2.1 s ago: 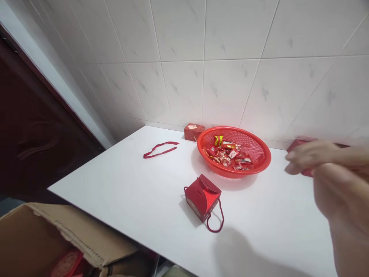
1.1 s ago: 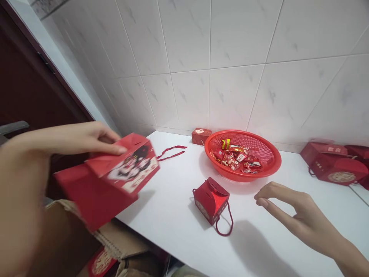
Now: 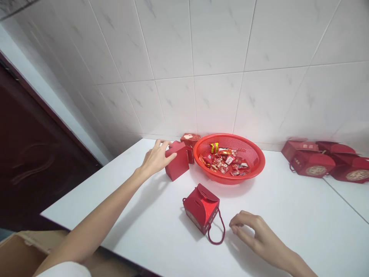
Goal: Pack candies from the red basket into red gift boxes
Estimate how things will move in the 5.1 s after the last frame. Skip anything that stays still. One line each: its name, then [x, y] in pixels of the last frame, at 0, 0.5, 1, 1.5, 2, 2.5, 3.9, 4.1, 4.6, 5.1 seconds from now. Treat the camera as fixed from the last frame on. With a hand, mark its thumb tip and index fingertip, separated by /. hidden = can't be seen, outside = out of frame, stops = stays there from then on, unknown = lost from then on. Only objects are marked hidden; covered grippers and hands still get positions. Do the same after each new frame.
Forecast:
red gift box with cord handles: [202, 208] [203, 207] [224, 215] [223, 214] [226, 217] [223, 205] [215, 205] [217, 202] [221, 200] [221, 201]
left hand: [173, 152]/[171, 148] [203, 200]/[202, 205] [230, 198]/[234, 188] [220, 229]/[234, 194] [215, 241]/[225, 189] [219, 222]/[226, 187] [198, 204]/[197, 188] [200, 203]/[197, 187] [208, 185]/[202, 182] [210, 169]/[212, 164]
right hand: [232, 224]/[231, 234] [225, 230]/[222, 240] [237, 207]/[233, 205] [224, 206]/[230, 206] [246, 222]/[244, 211] [242, 205]/[240, 204] [226, 219]/[225, 197] [227, 219]/[227, 189] [244, 184]/[241, 172] [231, 156]/[229, 157]

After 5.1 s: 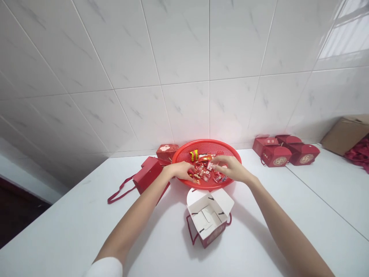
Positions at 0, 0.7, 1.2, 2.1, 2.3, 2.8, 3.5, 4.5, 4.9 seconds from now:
left hand: [193, 181]/[194, 175] [195, 173]/[196, 173] [197, 177]/[196, 166] [198, 165]/[202, 164] [195, 170]/[194, 171] [208, 170]/[208, 161] [207, 154]/[208, 159] [203, 163]/[211, 154] [205, 162]/[205, 159]
right hand: [212, 165]/[210, 167] [209, 170]/[208, 170] [210, 171]/[209, 170] [209, 170]/[208, 160] [210, 169]/[210, 159] [213, 165]/[211, 153] [219, 159]/[218, 152] stops

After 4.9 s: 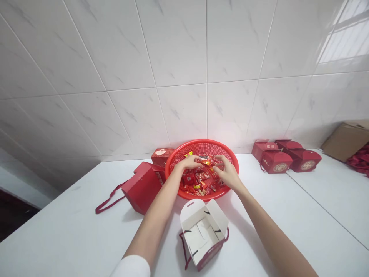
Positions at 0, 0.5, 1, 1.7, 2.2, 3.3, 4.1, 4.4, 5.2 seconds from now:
red and gold candy packet: hidden hidden hidden hidden hidden [213, 157] [221, 153] [224, 158] [227, 155]
dark red candy packet with white label: hidden [201, 168] [193, 174] [199, 161] hidden hidden hidden hidden hidden
left hand: [202, 168]/[202, 165] [197, 178]/[200, 166] [184, 191]/[189, 175] [195, 169]/[198, 163] [209, 169]/[211, 155] [216, 163]/[215, 155] [206, 168]/[206, 164] [208, 153]/[207, 155] [208, 155]/[205, 157]
right hand: [214, 166]/[213, 158] [209, 173]/[208, 168] [207, 176]/[206, 177] [212, 171]/[209, 165] [218, 163]/[220, 156] [214, 159]/[215, 156] [227, 153]/[229, 151] [227, 152]/[229, 153] [228, 154]/[232, 154]

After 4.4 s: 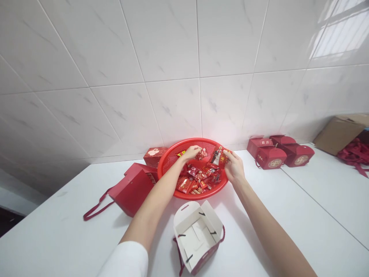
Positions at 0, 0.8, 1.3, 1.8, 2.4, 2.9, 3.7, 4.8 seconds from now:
red and gold candy packet: [219, 157] [222, 153] [223, 153] [225, 153] [225, 151] [225, 151] [226, 151] [201, 186]
red candy packet with gold lettering: [202, 156] [199, 161] [210, 160] [213, 150] [217, 156] [217, 156] [217, 156] [201, 220]
small red and white candy: hidden hidden hidden hidden hidden hidden [213, 167] [190, 276]
left hand: [203, 151]/[202, 153] [203, 154]/[200, 155] [214, 162]/[212, 162] [214, 149]/[213, 149] [211, 153]/[209, 159] [213, 185]/[212, 182] [210, 171]/[210, 173] [180, 239]/[186, 220]
right hand: [222, 150]/[224, 151] [223, 153]/[228, 152] [223, 151]/[226, 149] [222, 150]/[226, 151] [220, 151]/[224, 149] [220, 151]/[224, 149] [219, 151]/[224, 149] [196, 199]/[193, 184]

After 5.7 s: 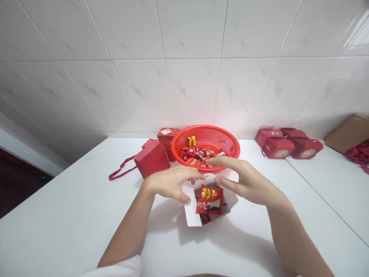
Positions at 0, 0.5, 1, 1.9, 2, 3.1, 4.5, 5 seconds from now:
red gift box with cord handles: [210, 202] [209, 210] [213, 208] [213, 208] [213, 208] [213, 208] [213, 210] [210, 210]
red and gold candy packet: [210, 199] [211, 211] [213, 207] stops
left hand: [189, 203]/[208, 181] [192, 207]/[209, 185] [205, 171]/[210, 166] [200, 158]/[204, 154] [200, 160]/[205, 156] [197, 162]/[203, 157] [198, 197]/[205, 186] [204, 196]/[197, 200]
right hand: [217, 178]/[205, 165] [224, 204]/[209, 206] [233, 201]/[225, 190] [241, 190]/[229, 173] [240, 190]/[228, 172] [234, 182]/[229, 173] [231, 205]/[229, 198] [218, 217]/[233, 217]

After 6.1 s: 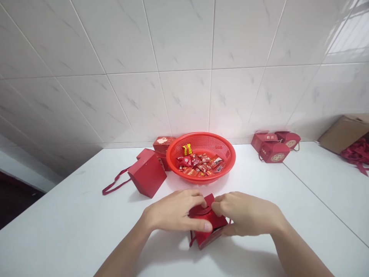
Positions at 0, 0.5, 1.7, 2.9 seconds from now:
red gift box with cord handles: [208, 224] [210, 225] [218, 208] [294, 168]
left hand: [212, 230]/[203, 216] [204, 218]/[198, 221] [191, 229]/[210, 170] [152, 168]/[156, 153]
right hand: [225, 233]/[226, 225] [224, 222]/[228, 215] [220, 192]/[219, 182] [296, 150]/[295, 149]

